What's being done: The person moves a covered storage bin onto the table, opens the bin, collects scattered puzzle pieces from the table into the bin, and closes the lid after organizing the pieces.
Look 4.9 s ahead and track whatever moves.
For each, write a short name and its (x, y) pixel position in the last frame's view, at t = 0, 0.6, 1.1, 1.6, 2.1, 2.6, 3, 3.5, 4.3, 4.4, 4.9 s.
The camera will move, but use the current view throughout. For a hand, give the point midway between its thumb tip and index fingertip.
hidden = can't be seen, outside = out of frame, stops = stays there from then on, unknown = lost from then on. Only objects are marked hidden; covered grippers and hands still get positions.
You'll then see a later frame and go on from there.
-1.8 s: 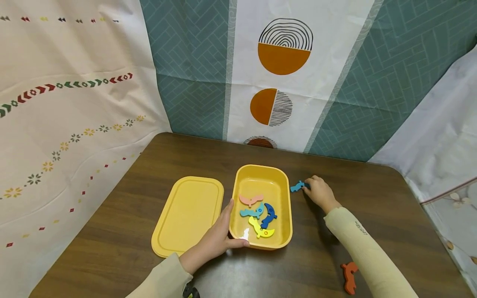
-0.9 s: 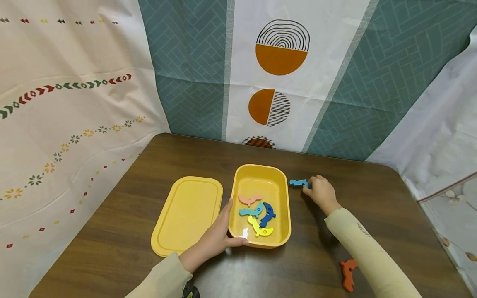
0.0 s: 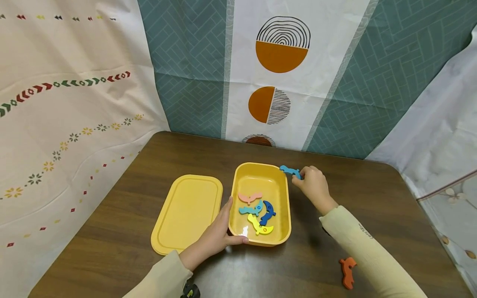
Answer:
light blue dinosaur puzzle piece: (292, 171) (276, 173) (267, 178) (263, 181) (261, 185) (262, 187) stops
right hand: (296, 179) (281, 181) (271, 186) (268, 187) (267, 191) (267, 193) (267, 194) (266, 188) (276, 188) (279, 190) (298, 207)

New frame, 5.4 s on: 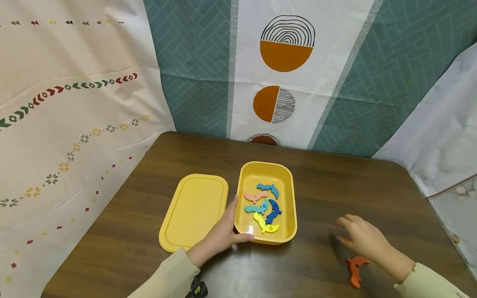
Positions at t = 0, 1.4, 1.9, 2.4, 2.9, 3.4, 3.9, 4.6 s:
orange dinosaur puzzle piece: (355, 268) (358, 269) (354, 267) (345, 261) (338, 243) (326, 219) (315, 204) (302, 188)
right hand: (335, 235) (357, 266) (356, 267) (349, 264) (343, 245) (332, 219) (320, 206) (304, 190)

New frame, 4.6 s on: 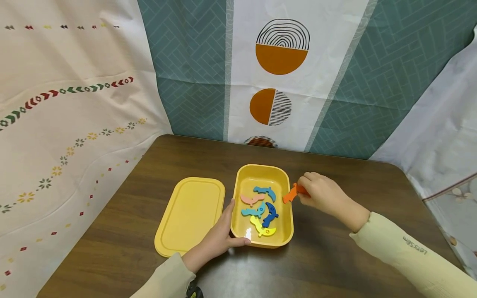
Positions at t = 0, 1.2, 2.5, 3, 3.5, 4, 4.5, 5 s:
orange dinosaur puzzle piece: (294, 192) (266, 181) (252, 181) (253, 183) (253, 184) (258, 184) stops
right hand: (300, 193) (271, 182) (256, 182) (258, 185) (258, 184) (260, 175) (259, 177) (236, 194)

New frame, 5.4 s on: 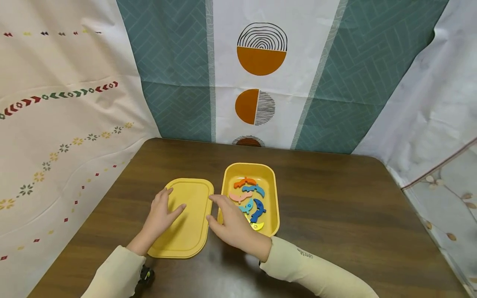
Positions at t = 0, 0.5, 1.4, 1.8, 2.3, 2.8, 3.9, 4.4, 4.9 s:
yellow plastic bin lid: (182, 217) (182, 217) (181, 217) (182, 217) (179, 216) (176, 217) (180, 210) (186, 208) (199, 204)
left hand: (174, 197) (163, 205) (159, 215) (159, 215) (156, 211) (149, 211) (150, 206) (154, 205) (169, 202)
right hand: (204, 208) (190, 224) (196, 226) (196, 226) (197, 222) (197, 223) (201, 215) (209, 211) (222, 208)

